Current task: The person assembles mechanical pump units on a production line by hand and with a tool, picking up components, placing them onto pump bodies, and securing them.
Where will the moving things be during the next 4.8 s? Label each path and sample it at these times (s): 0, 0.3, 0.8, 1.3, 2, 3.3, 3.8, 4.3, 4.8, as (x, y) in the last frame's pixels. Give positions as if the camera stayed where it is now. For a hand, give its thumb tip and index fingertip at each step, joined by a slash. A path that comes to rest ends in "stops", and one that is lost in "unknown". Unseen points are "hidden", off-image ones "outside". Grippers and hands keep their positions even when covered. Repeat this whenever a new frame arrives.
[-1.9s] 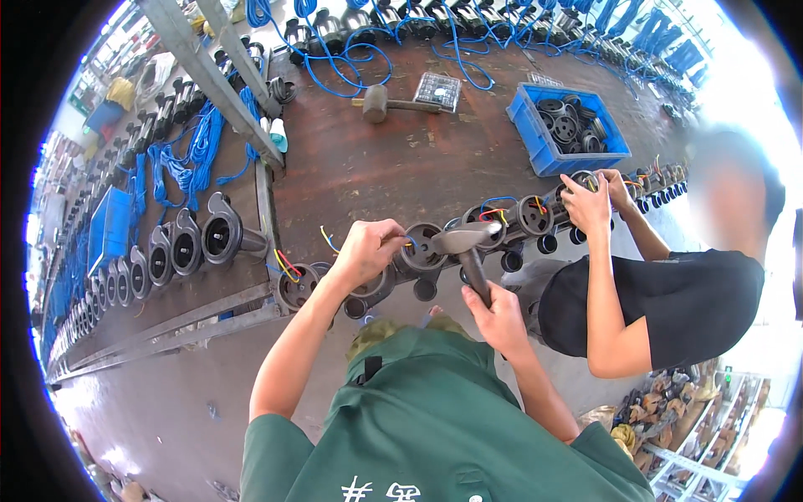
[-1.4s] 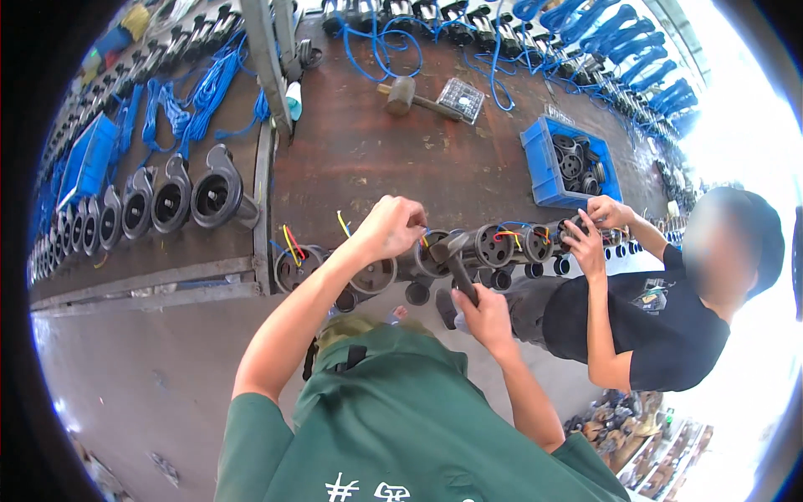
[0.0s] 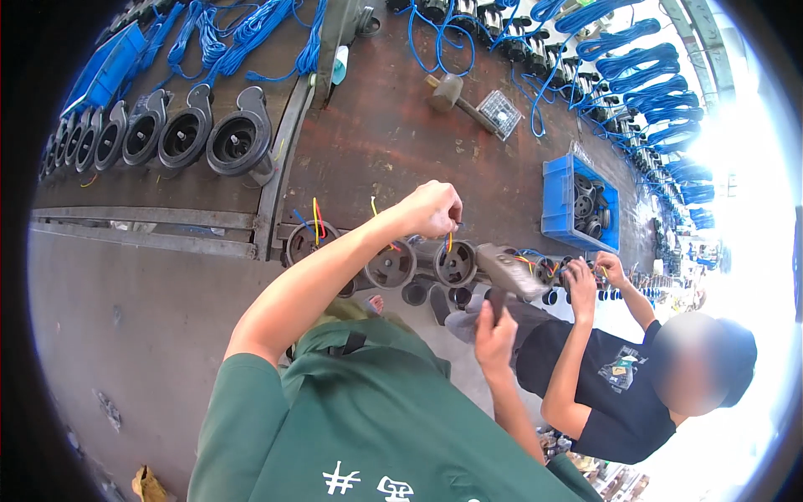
steel-headed hammer: (504, 282) (490, 268) (494, 273) (507, 274) (513, 277) (515, 274) (578, 308) (565, 293) (559, 300)
left hand: (451, 229)/(452, 222) (452, 227)/(452, 220) (446, 228)/(446, 221) (451, 241)/(453, 229) (528, 240)/(522, 237) (519, 234)/(515, 229) (541, 271)/(550, 258) (555, 243)/(542, 233) (557, 239)/(558, 235)
right hand: (479, 303)/(477, 312) (480, 300)/(481, 314) (477, 303)/(480, 315) (497, 303)/(497, 314) (505, 302)/(503, 316) (510, 295)/(505, 311) (562, 324)/(551, 334) (555, 312)/(550, 322) (547, 311)/(543, 321)

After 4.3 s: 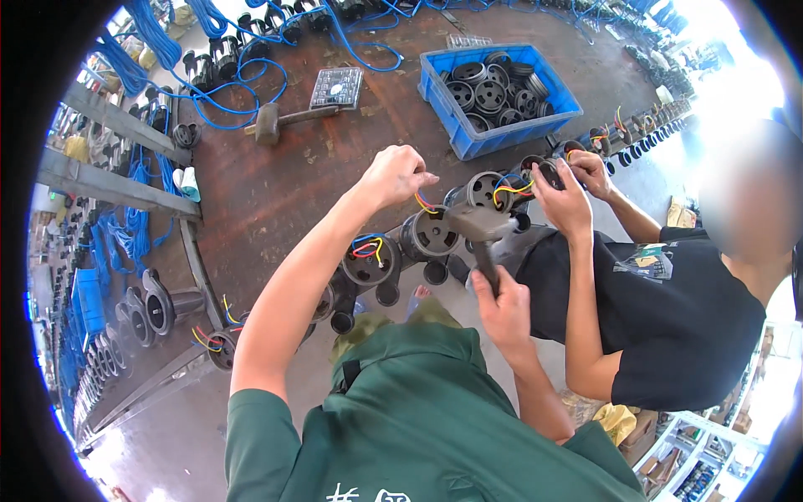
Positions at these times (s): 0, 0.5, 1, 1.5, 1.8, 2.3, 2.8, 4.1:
steel-headed hammer: (481, 237) (484, 247) (468, 237) (469, 226) (462, 242) (453, 231) (550, 262) (529, 193)
left hand: (434, 182)/(416, 181) (444, 171)/(448, 163) (443, 166)/(444, 163) (442, 166)/(442, 161) (436, 166)/(438, 163) (431, 169)/(430, 164) (500, 209)/(497, 198) (508, 250)/(513, 234)
right hand: (473, 273)/(484, 284) (467, 275)/(481, 283) (465, 268)/(482, 282) (474, 263)/(484, 284) (458, 266)/(473, 275) (457, 265)/(471, 278) (535, 299)/(530, 319) (526, 224)/(528, 236)

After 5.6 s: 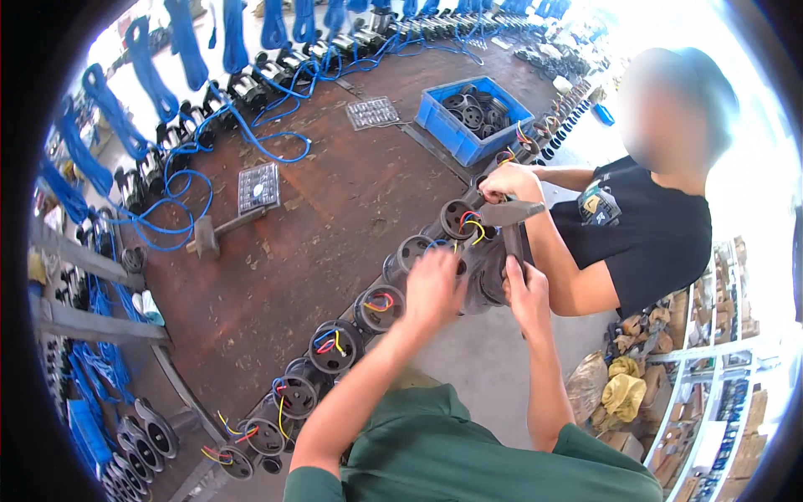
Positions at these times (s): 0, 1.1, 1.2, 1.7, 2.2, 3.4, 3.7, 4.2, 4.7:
steel-headed hammer: (511, 226) (482, 208) (482, 204) (475, 215) (469, 204) (441, 178) (404, 184) (352, 194) (352, 194)
steel pump unit with black base: (238, 461) (238, 461) (238, 461) (238, 461) (238, 461) (238, 461) (238, 461) (246, 457) (226, 446)
steel pump unit with black base: (265, 433) (265, 433) (265, 433) (265, 433) (265, 433) (265, 433) (265, 433) (280, 423) (286, 401)
left hand: (461, 279)/(457, 254) (475, 272)/(473, 252) (475, 272)/(473, 251) (481, 270)/(475, 251) (474, 266)/(471, 250) (480, 269)/(477, 257) (449, 379)/(448, 366) (286, 477)/(279, 472) (285, 479)/(280, 478)
right hand: (508, 259)/(506, 280) (498, 236)/(501, 250) (490, 236)/(497, 248) (483, 241)/(495, 251) (485, 230)/(493, 250) (454, 205)/(457, 222) (404, 185)/(403, 187) (315, 460)/(306, 456) (308, 453)/(304, 449)

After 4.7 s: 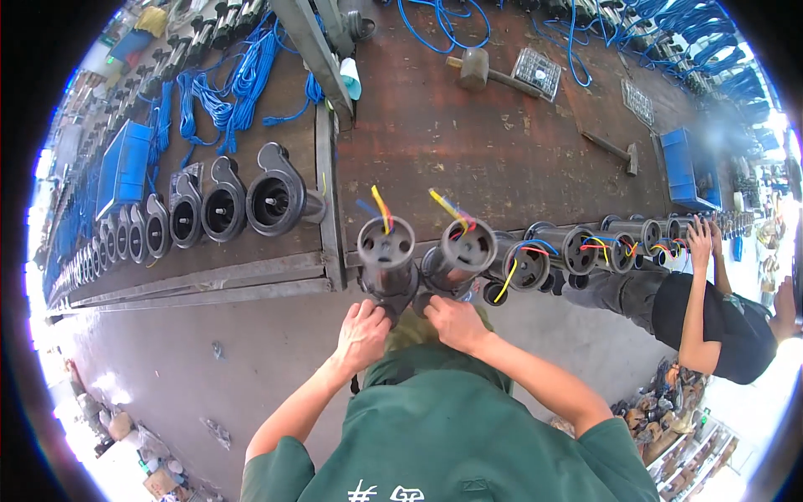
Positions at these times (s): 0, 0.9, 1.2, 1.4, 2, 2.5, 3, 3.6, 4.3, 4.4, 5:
steel pump unit with black base: (388, 261) (374, 180) (356, 183) (355, 181) (352, 185) (352, 181) (353, 180) (353, 184) (350, 177) stops
steel pump unit with black base: (459, 257) (438, 173) (414, 136) (414, 129) (462, 116) (436, 130) (432, 118) (429, 165) stops
steel pump unit with black base: (521, 266) (521, 266) (521, 266) (521, 266) (521, 266) (521, 266) (521, 266) (521, 266) (521, 266) (505, 263) (523, 208)
steel pump unit with black base: (567, 250) (567, 250) (567, 250) (567, 250) (567, 250) (567, 250) (567, 250) (567, 250) (567, 250) (555, 245) (560, 206)
left hand: (385, 331)/(382, 327) (367, 132)/(352, 126) (357, 196)/(364, 190) (358, 198)/(353, 182) (362, 199)/(351, 189) (365, 192)/(356, 186) (355, 183)/(350, 181) (357, 189)/(354, 175) (480, 313)/(478, 305) (485, 312)/(485, 306) (522, 242)/(509, 238)
right hand: (435, 320)/(434, 314) (416, 113)/(438, 115) (434, 149)/(426, 176) (421, 131)/(427, 152) (432, 99)/(452, 73) (437, 131)/(458, 104) (422, 137)/(432, 114) (430, 205)/(429, 189) (541, 307)/(550, 300) (538, 301)/(545, 291) (538, 240)/(551, 232)

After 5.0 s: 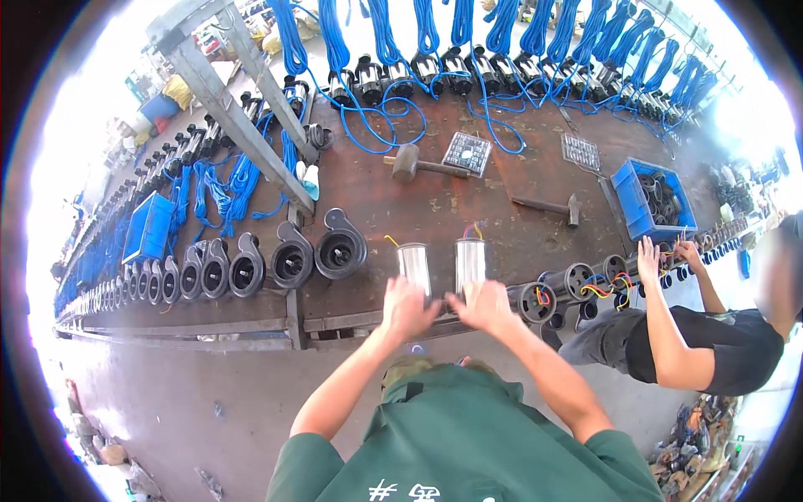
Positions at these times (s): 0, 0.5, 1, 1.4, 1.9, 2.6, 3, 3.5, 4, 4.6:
steel pump unit with black base: (414, 276) (414, 255) (407, 247) (396, 241) stops
steel pump unit with black base: (470, 272) (475, 257) (469, 249) (457, 235) (462, 229) (456, 231) stops
steel pump unit with black base: (534, 302) (534, 302) (534, 302) (534, 302) (534, 302) (519, 290) (525, 270) (524, 214) (508, 220) (507, 220)
steel pump unit with black base: (575, 282) (575, 282) (575, 282) (575, 282) (575, 282) (561, 280) (557, 272) (557, 232) (553, 225) (555, 214)
left hand: (434, 308)/(423, 306) (416, 199)/(407, 206) (407, 262)/(407, 254) (397, 259)/(396, 248) (398, 269)/(402, 277) (514, 348)/(511, 348) (531, 258)/(520, 265) (515, 194)/(502, 186) (503, 237)/(494, 228) (491, 239)/(494, 246)
right hand: (452, 305)/(469, 298) (457, 196)/(472, 207) (465, 260)/(461, 269) (456, 247)/(452, 252) (456, 247)/(451, 259) (549, 336)/(552, 325) (546, 264)/(556, 267) (549, 192)/(557, 192) (547, 237)/(541, 239) (552, 238)/(543, 251)

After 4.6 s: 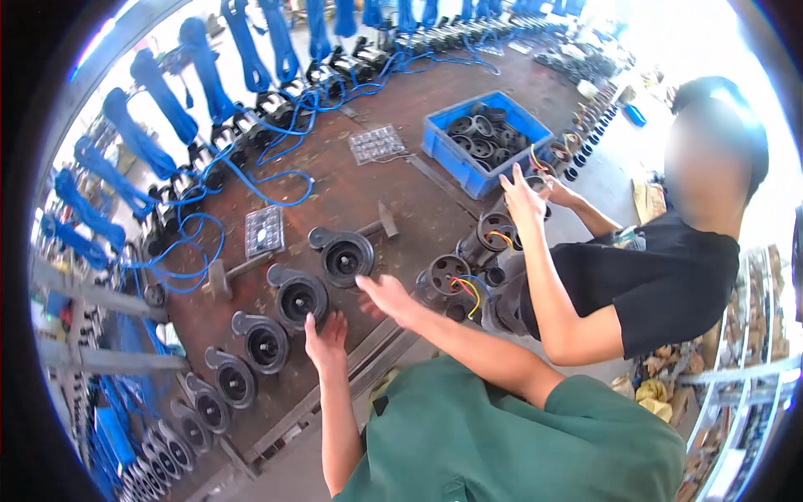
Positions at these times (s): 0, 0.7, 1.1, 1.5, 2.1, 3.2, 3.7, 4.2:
steel pump unit with black base: (447, 276) (437, 267) (429, 268) (401, 225) (391, 216) hidden hidden hidden
left hand: (309, 317)/(322, 315) (451, 294)/(431, 269) (423, 258)/(444, 263) (404, 311)/(415, 312) (362, 372)/(373, 370) (555, 307)/(545, 307) (656, 229)/(651, 228) (571, 100)/(564, 102)
right hand: (359, 282)/(364, 294) (464, 311)/(462, 315) (453, 275)/(462, 263) (413, 231)/(409, 234) (397, 223)/(399, 216) (631, 308)/(624, 310) (646, 324)/(644, 328) (643, 224)/(644, 226)

